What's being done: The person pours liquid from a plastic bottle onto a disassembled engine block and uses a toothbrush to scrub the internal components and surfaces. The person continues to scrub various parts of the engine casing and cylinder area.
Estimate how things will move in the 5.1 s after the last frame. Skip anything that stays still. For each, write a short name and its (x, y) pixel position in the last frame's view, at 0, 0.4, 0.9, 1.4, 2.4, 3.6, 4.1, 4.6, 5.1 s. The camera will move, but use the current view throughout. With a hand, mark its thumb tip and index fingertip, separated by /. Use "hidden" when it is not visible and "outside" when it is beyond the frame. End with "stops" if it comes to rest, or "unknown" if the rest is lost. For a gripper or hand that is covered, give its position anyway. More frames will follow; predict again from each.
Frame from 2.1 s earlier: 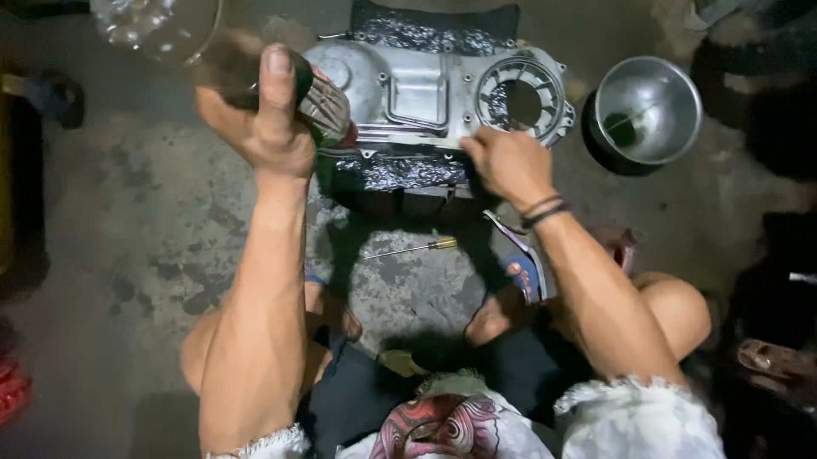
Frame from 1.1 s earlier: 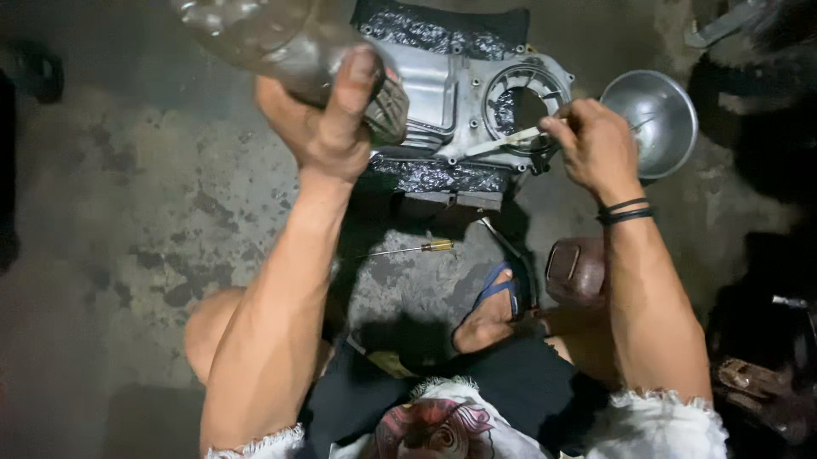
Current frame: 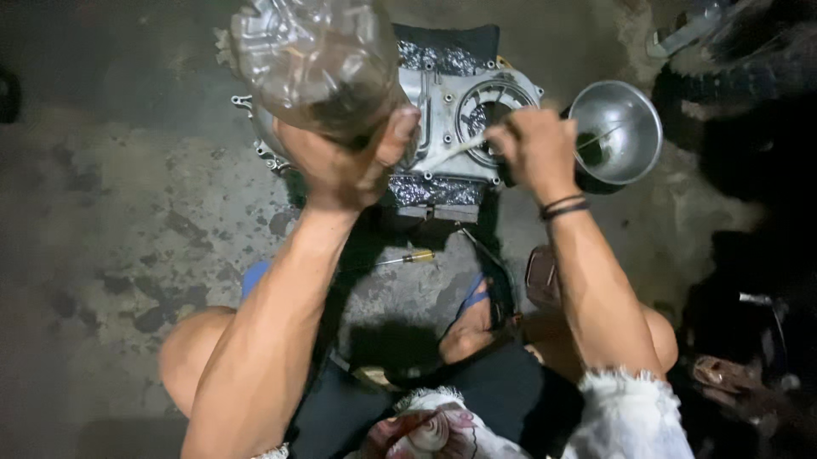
clear plastic bottle with red cap: (334, 79) (352, 80) (352, 74) (377, 67) (497, 73) (496, 82) (495, 77) (476, 46) (442, 39)
white toothbrush: (460, 149) (461, 159) (492, 152) (489, 175) (565, 169) (519, 174) (536, 166) (506, 169) (494, 173)
left hand: (405, 116)/(364, 89) (431, 116)/(388, 90) (431, 119)/(392, 91) (426, 103)/(409, 90) (549, 117)/(495, 68) (551, 115)/(515, 86) (541, 99)/(516, 79) (524, 80)/(487, 64) (497, 79)/(478, 74)
right hand: (491, 125)/(512, 128) (501, 141)/(518, 148) (518, 159)/(536, 167) (523, 194)/(536, 213) (598, 168)/(605, 176) (552, 165)/(557, 168) (564, 159)/(573, 162) (531, 174)/(553, 182) (510, 186)/(532, 200)

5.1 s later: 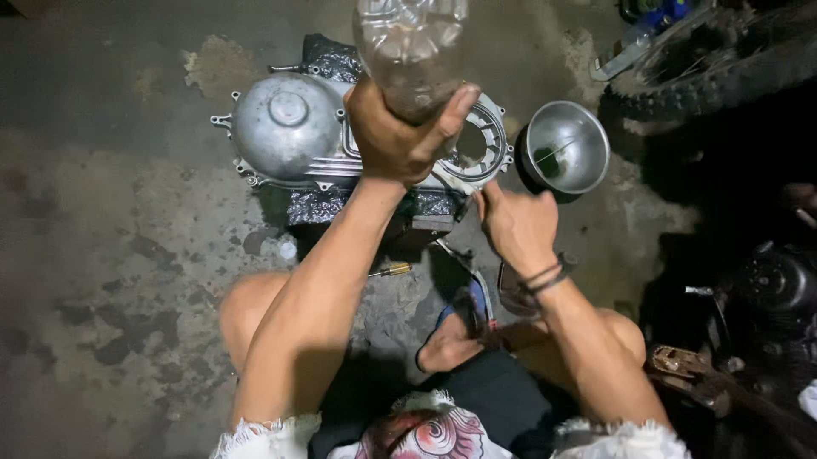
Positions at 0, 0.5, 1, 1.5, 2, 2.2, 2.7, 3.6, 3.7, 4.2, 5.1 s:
clear plastic bottle with red cap: (414, 61) (408, 73) (325, 70) (264, 76) (249, 67) (243, 60) (205, 44) (210, 36) (213, 33) (263, 47) (270, 51)
white toothbrush: (461, 185) (457, 206) (446, 186) (400, 157) (379, 151) (396, 161) (359, 126) (366, 142) (366, 143) (371, 153) (372, 154)
left hand: (463, 95)/(445, 92) (456, 96)/(433, 102) (386, 102)/(357, 77) (326, 99)/(294, 81) (306, 90)/(281, 68) (297, 80)/(275, 60) (262, 77)/(237, 56) (263, 73)/(223, 33) (266, 71)/(220, 27) (317, 73)/(259, 33) (316, 70)/(271, 45)
right hand: (476, 196)/(496, 208) (474, 223)/(485, 238) (460, 211)/(455, 206) (421, 158)/(440, 177) (399, 149)/(421, 170) (413, 160)/(433, 170) (376, 94)/(383, 74) (392, 75)/(398, 69) (400, 72)/(394, 80) (382, 152)/(398, 163) (381, 153)/(412, 163)

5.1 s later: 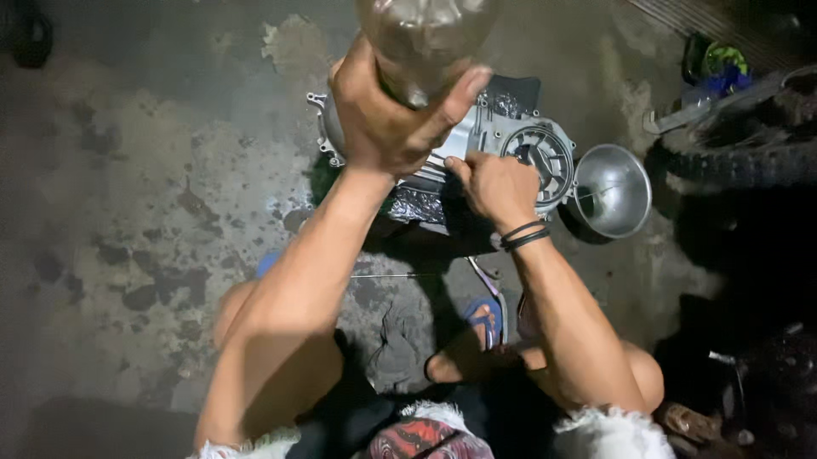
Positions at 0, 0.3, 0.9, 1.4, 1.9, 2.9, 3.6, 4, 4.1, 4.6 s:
clear plastic bottle with red cap: (424, 46) (428, 52) (403, 38) (376, 22) (351, 17) (312, 12) (325, 10) (333, 11) (333, 15) (287, 6)
white toothbrush: (438, 156) (438, 160) (467, 128) (432, 140) (419, 131) (416, 118) (422, 122) (416, 121) (398, 133) (398, 155)
left hand: (471, 72)/(418, 39) (478, 78)/(420, 29) (460, 72)/(409, 31) (435, 54)/(399, 26) (412, 55)/(368, 5) (375, 41)/(337, 10) (386, 42)/outside (394, 42)/(342, 1) (388, 41)/(338, 1) (356, 45)/(315, 20)
right hand: (448, 157)/(473, 172) (448, 158)/(471, 172) (490, 134)/(508, 144) (458, 135)/(485, 145) (435, 141)/(457, 154) (427, 127)/(451, 143) (438, 129)/(460, 140) (430, 128)/(457, 144) (407, 136)/(427, 142) (413, 150)/(440, 157)

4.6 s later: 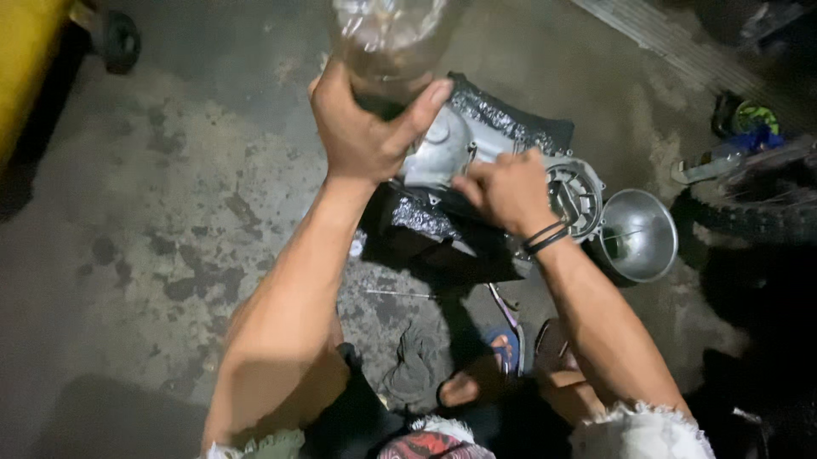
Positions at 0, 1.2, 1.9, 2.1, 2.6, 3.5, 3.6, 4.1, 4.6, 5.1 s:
clear plastic bottle with red cap: (389, 51) (395, 81) (434, 106) (457, 99) (513, 77) (495, 65) (499, 61) (509, 60) (502, 63) (507, 68)
white toothbrush: (442, 182) (484, 206) (578, 200) (578, 200) (526, 189) (533, 148) (531, 152) (527, 164) (537, 151) (537, 181)
left hand: (441, 86)/(407, 63) (443, 110)/(417, 97) (488, 133)/(456, 111) (522, 139)/(485, 112) (567, 115)/(529, 89) (556, 100)/(514, 71) (557, 100)/(513, 69) (562, 104)/(514, 69) stops
right hand: (456, 179)/(481, 189) (498, 211)/(517, 232) (593, 227)/(588, 219) (596, 228)/(589, 217) (532, 216)/(531, 205) (534, 176)/(534, 175) (529, 187)/(528, 187) (526, 191)/(528, 187) (536, 182)/(542, 174) (545, 200)/(548, 199)

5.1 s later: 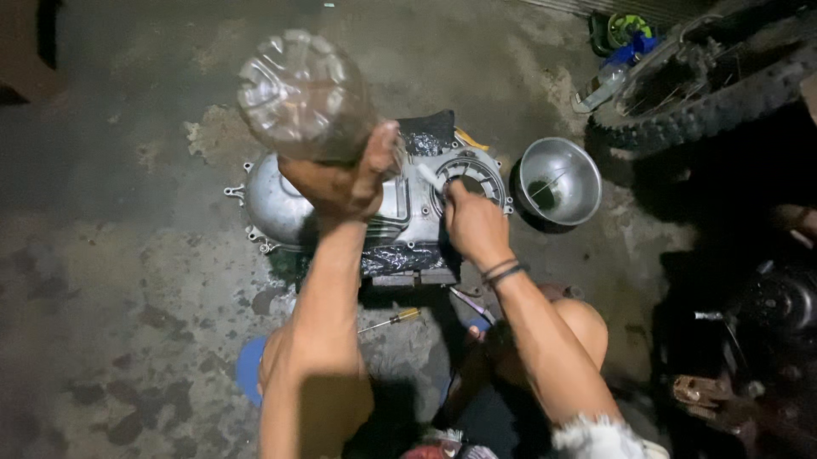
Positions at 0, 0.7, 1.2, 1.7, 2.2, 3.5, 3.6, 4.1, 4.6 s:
clear plastic bottle with red cap: (322, 112) (337, 113) (387, 121) (378, 132) (342, 129) (332, 129) (330, 130) (399, 142) (364, 141)
white toothbrush: (434, 181) (513, 146) (510, 203) (490, 203) (453, 190) (456, 187) (454, 196) (470, 216) (450, 230)
left hand: (393, 127)/(328, 109) (419, 131)/(345, 96) (449, 145)/(410, 124) (434, 157)/(403, 136) (397, 137)/(364, 119) (394, 139)/(364, 119) (395, 145)/(363, 124) (459, 172)/(412, 146) (437, 169)/(377, 143)
right hand: (448, 197)/(452, 193) (528, 162)/(529, 157) (536, 205)/(535, 205) (516, 197)/(516, 201) (477, 190)/(479, 192) (477, 189)/(483, 191) (477, 194)/(483, 199) (489, 211)/(498, 212) (463, 244)/(473, 246)

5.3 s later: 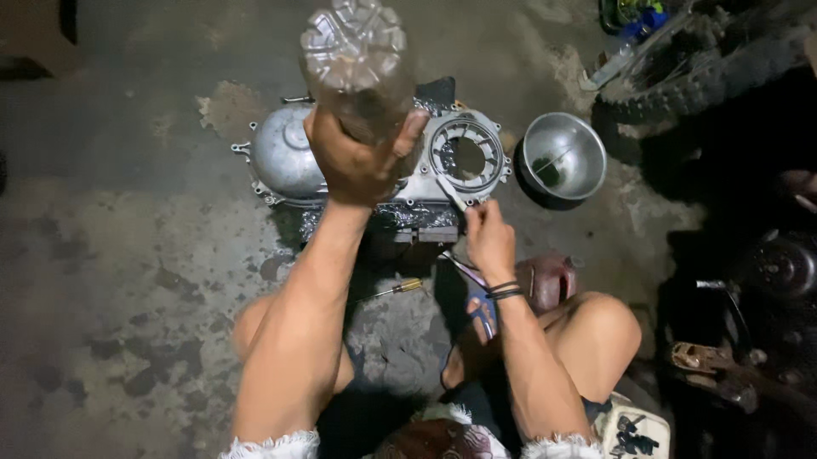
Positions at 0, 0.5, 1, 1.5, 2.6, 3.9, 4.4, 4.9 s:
clear plastic bottle with red cap: (361, 83) (368, 82) (291, 104) (59, 140) (18, 150) (196, 86) (194, 87) (158, 100)
white toothbrush: (453, 195) (433, 196) (372, 198) (382, 191) (363, 175) (365, 169) (375, 169) (331, 179)
left hand: (421, 115)/(371, 89) (425, 118)/(378, 88) (355, 149)/(309, 120) (93, 116)/(67, 102) (55, 117)/outside (273, 110)/(175, 63) (291, 108)/(215, 86) (254, 107)/(175, 87)
right hand: (461, 212)/(469, 215) (450, 207)/(461, 212) (392, 197)/(409, 201) (400, 191)/(415, 192) (389, 174)/(403, 179) (387, 165)/(398, 164) (394, 168)/(404, 165) (350, 165)/(363, 159)

